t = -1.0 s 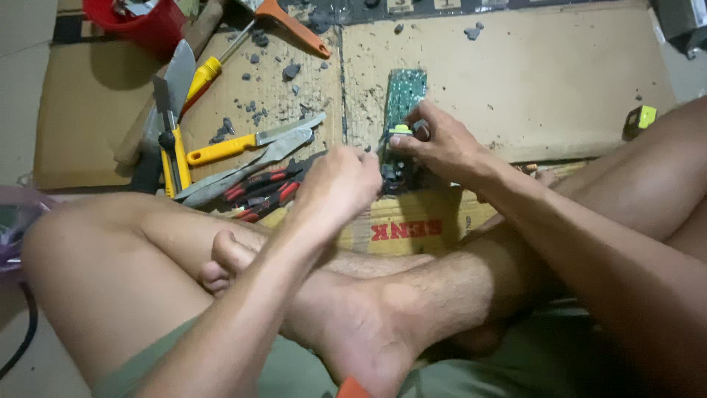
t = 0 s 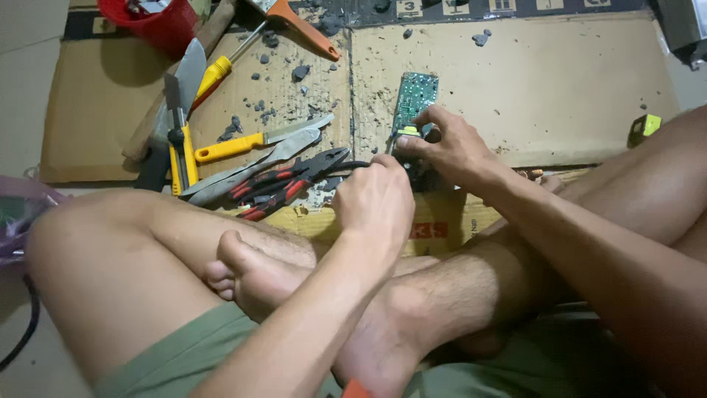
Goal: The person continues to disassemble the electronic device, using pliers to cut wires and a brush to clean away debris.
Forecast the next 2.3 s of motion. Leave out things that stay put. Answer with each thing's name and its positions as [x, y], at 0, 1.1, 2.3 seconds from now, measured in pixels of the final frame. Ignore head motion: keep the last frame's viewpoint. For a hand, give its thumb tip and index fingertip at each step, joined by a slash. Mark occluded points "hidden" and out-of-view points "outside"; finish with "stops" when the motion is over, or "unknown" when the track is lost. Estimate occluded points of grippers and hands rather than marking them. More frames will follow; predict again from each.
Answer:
small screwdriver with amber handle: [389, 149] [388, 147] [361, 114]
left hand: [386, 179]/[373, 167] [388, 182]/[375, 170] [307, 171]/[301, 155]
right hand: [394, 143]/[411, 126] [392, 143]/[407, 127] [379, 147]/[443, 118]

